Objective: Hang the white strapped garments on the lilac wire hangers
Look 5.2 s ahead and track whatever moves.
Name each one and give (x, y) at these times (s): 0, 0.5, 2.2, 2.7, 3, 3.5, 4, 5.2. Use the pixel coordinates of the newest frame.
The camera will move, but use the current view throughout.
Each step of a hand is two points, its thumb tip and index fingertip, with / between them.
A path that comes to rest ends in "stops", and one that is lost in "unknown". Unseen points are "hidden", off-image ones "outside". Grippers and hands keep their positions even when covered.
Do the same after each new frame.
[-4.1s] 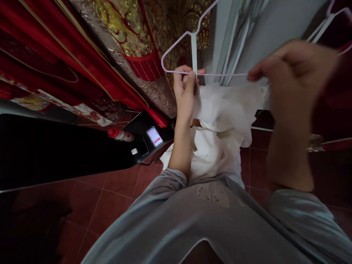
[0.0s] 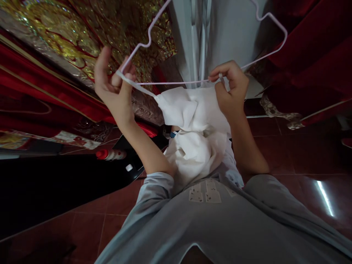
lilac wire hanger: (206, 44) (210, 44) (207, 43) (213, 42) (208, 43) (205, 41) stops
white strapped garment: (197, 132) (197, 133) (199, 130) (197, 131) (199, 133) (194, 132) (201, 131) (203, 128)
left hand: (132, 71)/(105, 53) (140, 55)/(155, 37) (149, 73)/(157, 81) (168, 84)/(176, 93) (127, 64)/(158, 55) (148, 83)/(151, 74) (164, 80)/(163, 70) (161, 76)/(161, 74)
right hand: (217, 83)/(212, 81) (220, 83)/(212, 84) (246, 52)/(252, 13) (202, 96)/(202, 80) (201, 97)/(201, 84) (198, 95)/(196, 82) (244, 81)/(250, 71) (349, 7)/outside

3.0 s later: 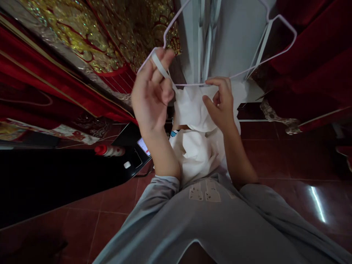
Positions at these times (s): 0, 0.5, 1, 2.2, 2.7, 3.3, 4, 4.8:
lilac wire hanger: (216, 45) (213, 43) (212, 44) (212, 42) (212, 43) (220, 44) (224, 42) (212, 43)
left hand: (136, 60)/(168, 53) (154, 81)/(157, 71) (170, 78)/(169, 68) (168, 75)/(168, 72) (166, 80)/(165, 80) (132, 80)/(136, 78) (154, 45)/(157, 63) (150, 74)/(161, 82)
right hand: (205, 97)/(206, 85) (202, 95)/(202, 82) (248, 84)/(254, 75) (351, 20)/outside (205, 86)/(208, 70) (213, 86)/(214, 73) (215, 86)/(215, 78) unknown

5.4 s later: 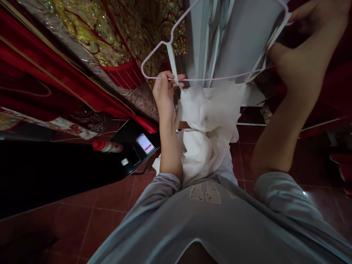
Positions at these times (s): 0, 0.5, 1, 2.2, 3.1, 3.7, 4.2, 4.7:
lilac wire hanger: (229, 43) (225, 44) (225, 47) (216, 44) (219, 44) (218, 41) (219, 44) (225, 43)
left hand: (160, 74)/(172, 80) (163, 74)/(173, 80) (159, 84)/(165, 88) (174, 73)/(182, 82) (176, 76)/(182, 83) (174, 75)/(180, 84) (175, 75)/(181, 83) (183, 83)/(182, 75)

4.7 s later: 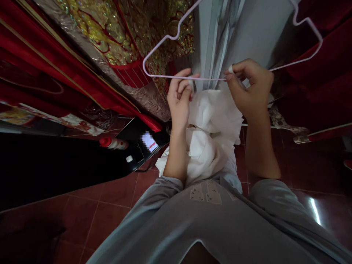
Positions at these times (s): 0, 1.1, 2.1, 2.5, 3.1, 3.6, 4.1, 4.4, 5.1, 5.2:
left hand: (189, 82)/(188, 74) (164, 32)/(163, 12) (163, 72)/(168, 71) (166, 72)/(168, 72) (167, 75)/(169, 73) (181, 80)/(186, 84) (131, 43)/(170, 31) (139, 79)/(148, 70) (176, 72)/(188, 81) (174, 71)/(188, 82)
right hand: (230, 79)/(225, 79) (232, 79)/(229, 79) (300, 66)/(313, 42) (294, 48)/(304, 28) (281, 52)/(290, 27) (218, 97)/(221, 82) (221, 94)/(222, 84) (219, 94)/(221, 84) (261, 88)/(263, 80) (256, 87)/(255, 79)

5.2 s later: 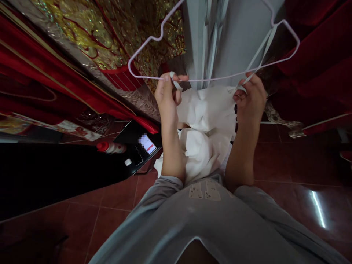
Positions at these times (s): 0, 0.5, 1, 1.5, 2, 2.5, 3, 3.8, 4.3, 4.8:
lilac wire hanger: (216, 43) (213, 43) (212, 43) (219, 42) (224, 44) (227, 41) (221, 42) (213, 42) (219, 40) (211, 48)
left hand: (164, 73)/(178, 83) (162, 73)/(175, 84) (165, 75)/(176, 84) (171, 79)/(181, 80) (147, 80)/(136, 69) (164, 38)/(164, 48) (160, 74)/(166, 76) (158, 73)/(165, 77) (160, 74)/(167, 78) (165, 84)/(177, 85)
right hand: (246, 85)/(245, 77) (260, 71)/(255, 75) (312, 44)/(341, 11) (220, 79)/(225, 55) (224, 82)/(225, 66) (236, 78)/(220, 73) (224, 81)/(213, 74) (280, 38)/(281, 35) unknown

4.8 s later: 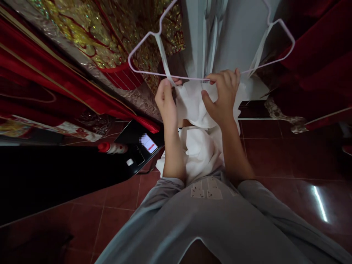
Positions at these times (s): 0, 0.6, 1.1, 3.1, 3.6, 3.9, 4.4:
lilac wire hanger: (213, 41) (219, 40) (212, 40) (221, 35) (228, 35) (232, 35) (237, 35)
left hand: (166, 80)/(178, 81) (100, 29)/outside (160, 77)/(167, 70) (179, 73)/(185, 78) (162, 84)/(159, 75) (132, 88)/(132, 77) (163, 56)/(147, 30)
right hand: (205, 93)/(205, 83) (212, 92)/(210, 80) (207, 91)/(206, 78) (287, 49)/(295, 39) (237, 70)/(243, 58) (235, 74)/(243, 58) (234, 77)/(240, 62)

